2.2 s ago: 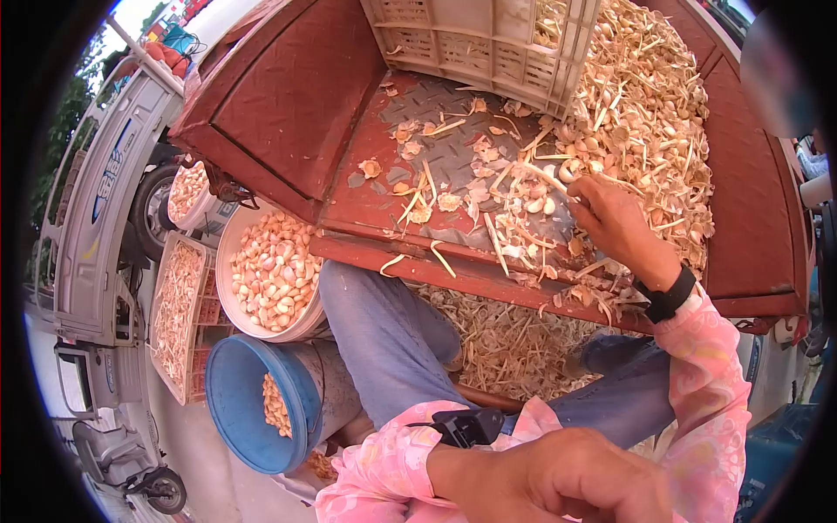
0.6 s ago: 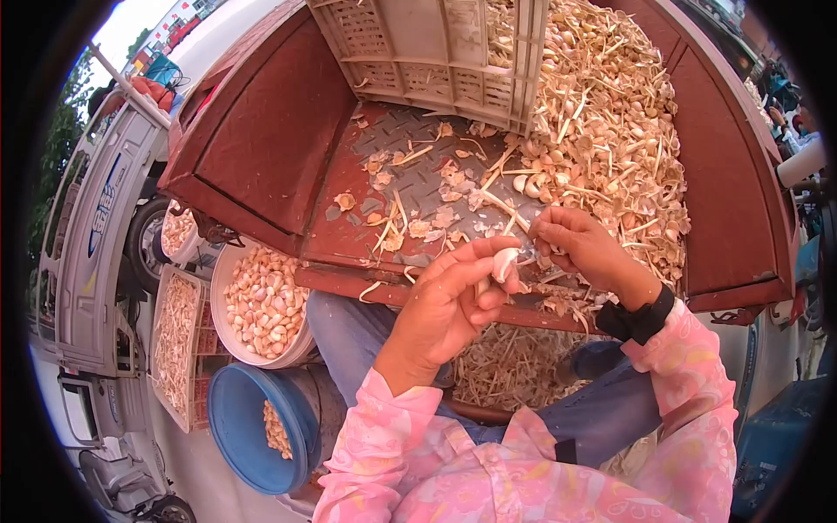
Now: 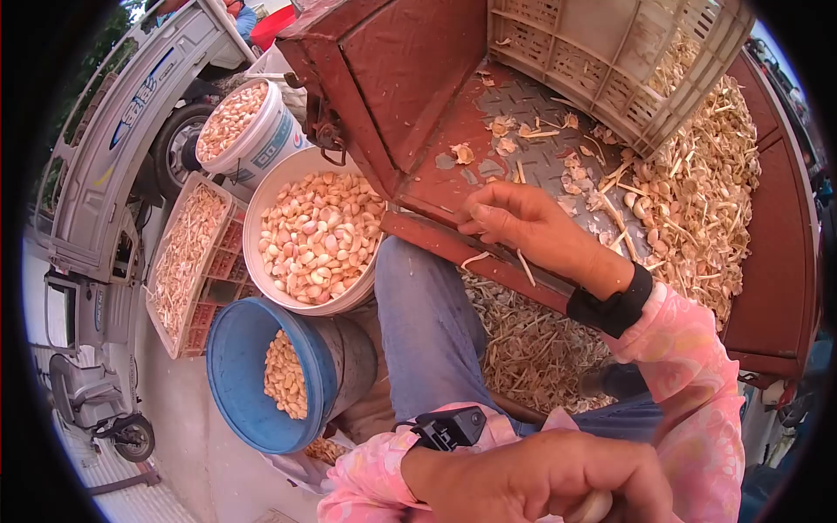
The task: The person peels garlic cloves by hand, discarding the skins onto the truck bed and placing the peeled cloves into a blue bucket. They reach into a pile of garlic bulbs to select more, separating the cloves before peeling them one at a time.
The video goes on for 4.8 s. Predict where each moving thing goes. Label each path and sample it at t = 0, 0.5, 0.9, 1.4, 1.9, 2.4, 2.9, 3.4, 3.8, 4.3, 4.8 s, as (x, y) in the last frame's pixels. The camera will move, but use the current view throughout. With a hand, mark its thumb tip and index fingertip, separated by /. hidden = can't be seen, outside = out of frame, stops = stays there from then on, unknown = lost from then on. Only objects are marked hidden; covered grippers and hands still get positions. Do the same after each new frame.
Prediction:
white garlic clove: (592, 506) (679, 500) (690, 485) hidden hidden hidden hidden hidden hidden hidden hidden
white garlic clove: hidden hidden (652, 233) (717, 412) hidden hidden hidden hidden hidden hidden hidden
white garlic clove: hidden hidden hidden hidden hidden (656, 260) (659, 270) (661, 280) hidden hidden hidden
left hand: outside outside outside/(717, 522) (307, 254)/(309, 246) (654, 253)/(647, 235) (660, 248)/(657, 238) (674, 282)/(670, 272) (652, 263)/(655, 255) (742, 466)/(741, 464) (735, 508)/(747, 496) (732, 514)/(746, 499)
right hand: (476, 208)/(466, 218) (635, 204)/(638, 197) (653, 239)/(652, 220) (716, 406)/(719, 398) (747, 486)/(747, 489) (694, 283)/(678, 284) (673, 285)/(665, 294) (667, 307)/(666, 317) (687, 254)/(687, 249) (662, 252)/(666, 246) (681, 239)/(670, 232)

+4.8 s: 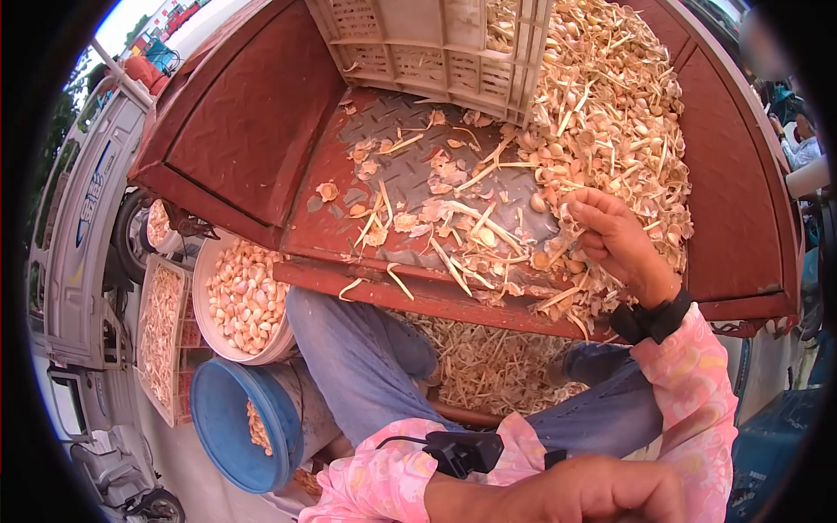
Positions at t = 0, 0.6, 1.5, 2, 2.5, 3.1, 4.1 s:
pinkish garlic clove: hidden (593, 252) (598, 235) (601, 226) (432, 317) (400, 339) (434, 299)
slender garlic clove: hidden hidden (540, 238) (480, 271) hidden hidden hidden
left hand: outside (244, 279)/(240, 268) (539, 237)/(541, 221) (477, 278)/(478, 258) (427, 300)/(440, 286) (391, 322)/(405, 298) (440, 310)/(448, 287)
right hand: (573, 201)/(559, 197) (611, 241)/(584, 236) outside (610, 221)/(590, 216) (550, 203)/(554, 192) (563, 185)/(565, 192) (443, 307)/(443, 297)

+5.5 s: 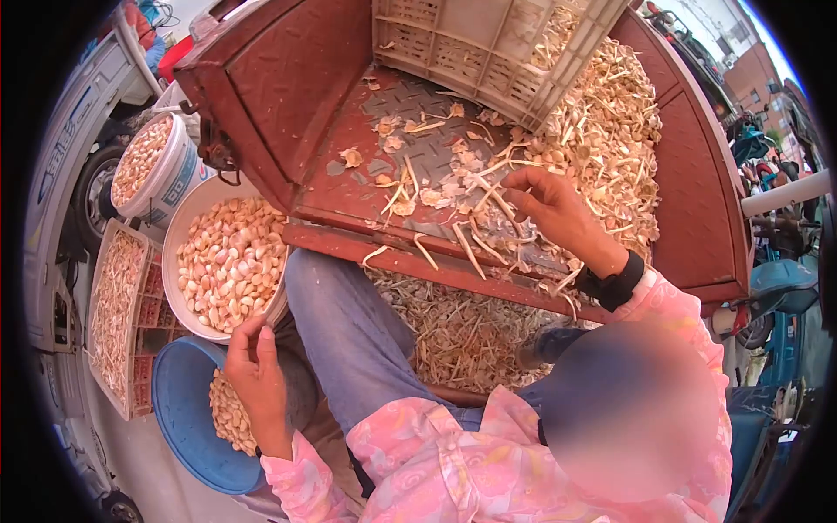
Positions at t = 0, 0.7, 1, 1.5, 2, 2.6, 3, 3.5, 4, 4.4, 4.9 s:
pale garlic clove: hidden hidden hidden (593, 244) (600, 258) (563, 248) (562, 238) hidden hidden hidden hidden
left hand: (265, 329)/(266, 318) (567, 236)/(566, 229) (591, 245)/(590, 242) (591, 239)/(591, 226) (602, 258)/(600, 246) (562, 251)/(560, 238) (562, 239)/(552, 236) (225, 253)/(223, 252) (574, 211)/(572, 202) (570, 236)/(566, 222) (706, 420)/(713, 419)
right hand: (510, 194)/(506, 191) (739, 370)/(738, 353) (669, 247)/(656, 234) (600, 258)/(605, 249) (611, 266)/(614, 255) (589, 253)/(591, 244) (590, 259)/(590, 251) (582, 239)/(582, 233) (596, 246)/(594, 240) (593, 232)/(589, 224) (594, 243)/(591, 233)

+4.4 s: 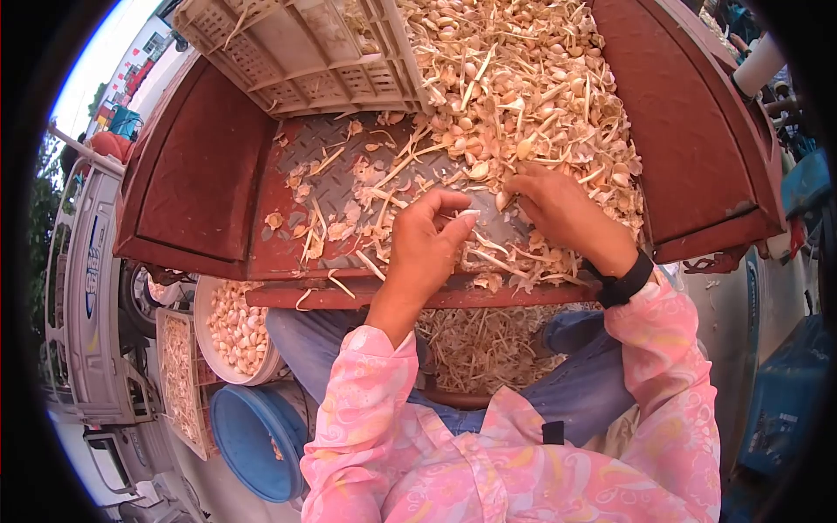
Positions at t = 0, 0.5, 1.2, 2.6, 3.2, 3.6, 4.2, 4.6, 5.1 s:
pale garlic clove: (468, 214) hidden hidden (369, 415) hidden hidden hidden hidden hidden
small tan garlic clove: hidden hidden hidden hidden hidden hidden (463, 249) (419, 238) hidden
left hand: (473, 222)/(467, 206) outside outside (354, 388)/(379, 398) (261, 407)/(265, 403) (510, 224)/(500, 209) (456, 246)/(452, 221) (404, 216)/(426, 204) (491, 201)/(479, 187)
right hand: (525, 198)/(520, 190) (523, 214)/(517, 203) (500, 273)/(488, 257) (469, 324)/(454, 306) (525, 244)/(529, 227) (552, 189)/(558, 185) (513, 196)/(517, 192) (522, 210)/(516, 194) (534, 201)/(531, 191)

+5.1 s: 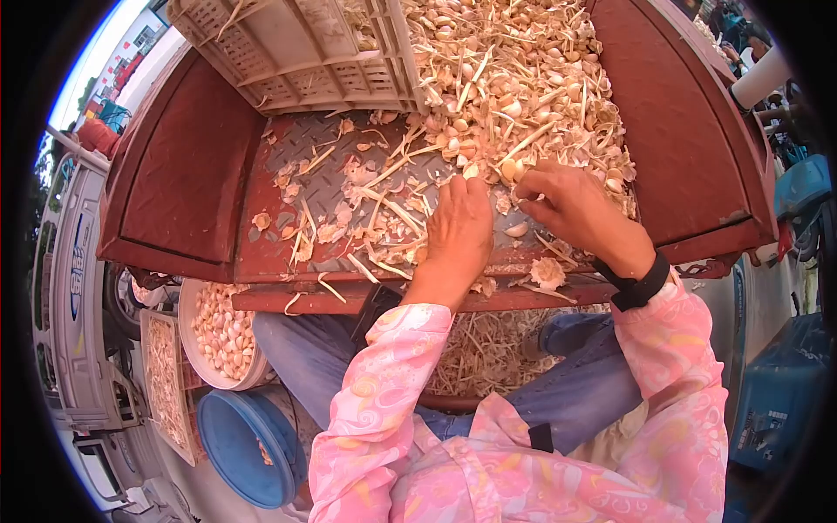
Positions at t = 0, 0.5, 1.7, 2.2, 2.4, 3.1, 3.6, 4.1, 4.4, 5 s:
yellowish garlic clove: hidden (503, 209) (486, 270) (492, 278) (507, 496) (496, 326) (488, 266) hidden hidden hidden
left hand: (487, 204)/(475, 190) (431, 221)/(455, 212) (477, 260)/(486, 244) (472, 281)/(476, 273) outside outside (478, 248)/(495, 242) (458, 241)/(472, 241) (324, 266)/(341, 257) (218, 308)/(215, 296)
right hand: (531, 206)/(529, 196) (513, 208)/(503, 201) (492, 270)/(490, 265) (528, 189)/(532, 185) (527, 195)/(523, 184) (531, 220)/(538, 208) (518, 221)/(511, 219) (490, 237)/(493, 244) (502, 209)/(490, 193) (509, 210)/(501, 190)

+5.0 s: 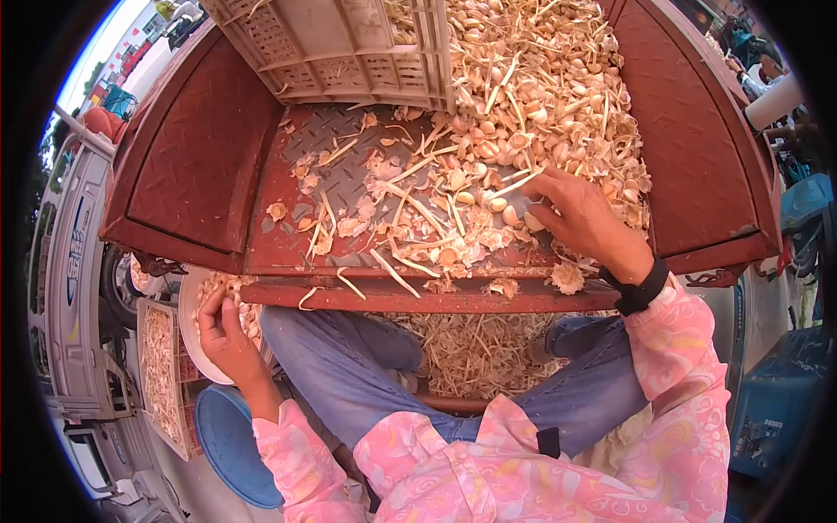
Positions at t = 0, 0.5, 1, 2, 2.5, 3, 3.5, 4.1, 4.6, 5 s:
pale garlic clove: hidden (503, 218) (492, 236) hidden hidden hidden hidden hidden hidden hidden
cream garlic clove: hidden hidden hidden hidden (436, 184) (444, 230) (442, 234) (440, 239) hidden hidden
left hand: (229, 300)/(225, 287) (503, 229)/(503, 209) (483, 227)/(494, 222) (443, 190)/(432, 179) (445, 192)/(446, 189) (432, 225)/(461, 224) (403, 218)/(420, 213) (454, 226)/(463, 212) outside outside
right hand: (536, 214)/(530, 194) (513, 217)/(512, 212) (494, 223)/(508, 218) (468, 176)/(462, 167) (445, 171)/(455, 169) (462, 202)/(476, 204) (449, 170)/(443, 161) (476, 225)/(471, 215) (491, 173)/(486, 165) (489, 182)/(477, 172)

